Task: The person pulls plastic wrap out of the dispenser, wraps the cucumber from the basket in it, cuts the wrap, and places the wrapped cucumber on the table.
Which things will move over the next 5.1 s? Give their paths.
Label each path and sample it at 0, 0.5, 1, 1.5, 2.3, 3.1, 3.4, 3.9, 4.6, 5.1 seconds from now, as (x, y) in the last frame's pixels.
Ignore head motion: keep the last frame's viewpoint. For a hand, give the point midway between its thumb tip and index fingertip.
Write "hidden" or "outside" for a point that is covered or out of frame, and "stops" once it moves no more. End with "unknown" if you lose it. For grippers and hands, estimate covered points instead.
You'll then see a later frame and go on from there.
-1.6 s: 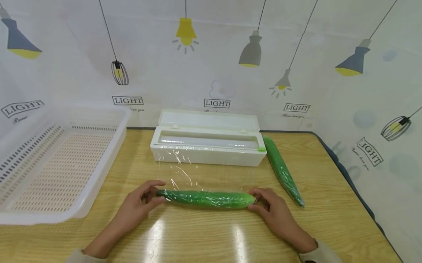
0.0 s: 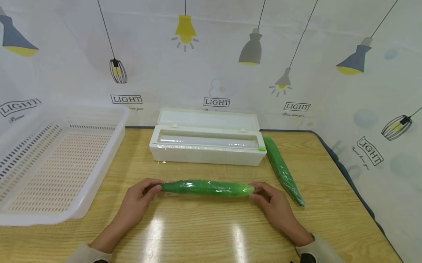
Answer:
green cucumber in plastic wrap: (206, 188) (205, 182) (205, 182) (206, 178) (205, 174) (206, 170) (205, 166) (206, 167) (206, 167) (205, 171)
left hand: (166, 182) (167, 180) (167, 180) (166, 179) (167, 172) (167, 169) (169, 169) (168, 166) (170, 163) (171, 168)
right hand: (248, 187) (249, 185) (249, 184) (248, 178) (249, 179) (249, 172) (246, 170) (247, 167) (245, 169) (243, 172)

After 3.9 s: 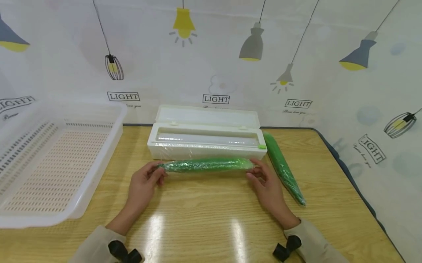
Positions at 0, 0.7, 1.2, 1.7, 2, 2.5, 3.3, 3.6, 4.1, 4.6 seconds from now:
left hand: (168, 164) (170, 162) (171, 166) (170, 166) (171, 168) (185, 157) (256, 143) (259, 145) stops
right hand: (248, 165) (246, 167) (244, 170) (248, 167) (256, 150) (253, 145) stops

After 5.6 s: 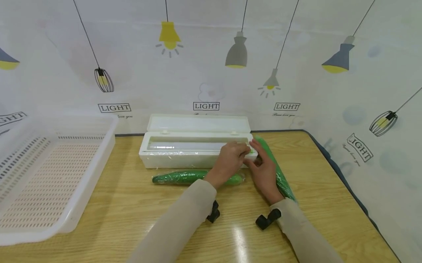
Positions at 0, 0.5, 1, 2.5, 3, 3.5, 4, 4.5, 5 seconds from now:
small green cutter slider: (251, 150) (250, 150) (248, 150) (241, 151) (237, 151) (233, 150) (230, 151) (221, 151) (216, 150)
left hand: (248, 150) (246, 150) (245, 150) (239, 149) (236, 149) (231, 149) (228, 149) (220, 149) (215, 149)

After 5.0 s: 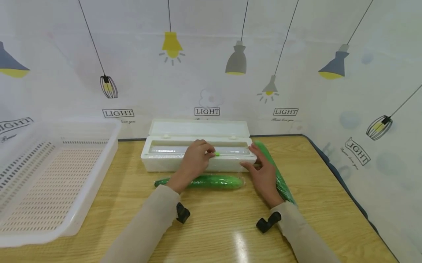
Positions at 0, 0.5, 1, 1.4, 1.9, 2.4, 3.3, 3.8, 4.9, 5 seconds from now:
small green cutter slider: (216, 154) (209, 154) (206, 153) (203, 154) (199, 154) (187, 153) (178, 154) (172, 153) (160, 153) (159, 153)
left hand: (215, 152) (208, 153) (205, 152) (203, 152) (199, 152) (188, 152) (179, 152) (173, 152) (161, 152) (161, 151)

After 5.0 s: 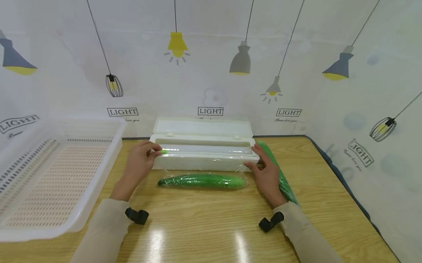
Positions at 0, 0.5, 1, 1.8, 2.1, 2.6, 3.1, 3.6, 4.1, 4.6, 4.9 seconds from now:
green cucumber in plastic wrap: (202, 181) (202, 181) (202, 181) (202, 181) (202, 181) (202, 181) (202, 181) (202, 181) (203, 181) (200, 190) (197, 194)
small green cutter slider: (163, 152) (160, 152) (158, 153) (156, 153) (155, 152) (150, 152) stops
left hand: (165, 150) (161, 150) (159, 151) (157, 151) (156, 151) (151, 151) (150, 150) (170, 184) (170, 181) (165, 190) (163, 192)

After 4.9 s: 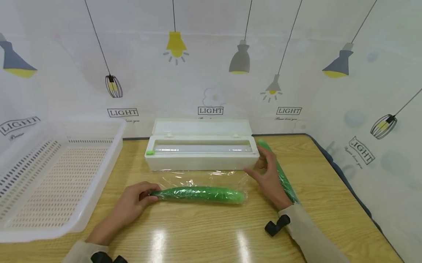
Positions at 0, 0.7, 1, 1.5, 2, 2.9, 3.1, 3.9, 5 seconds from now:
green cucumber in plastic wrap: (197, 194) (198, 193) (200, 193) (201, 195) (200, 198) (204, 198) stops
right hand: (250, 156) (241, 191) (239, 194) (240, 196) (241, 196) (243, 193) (242, 193) (239, 194) (241, 190)

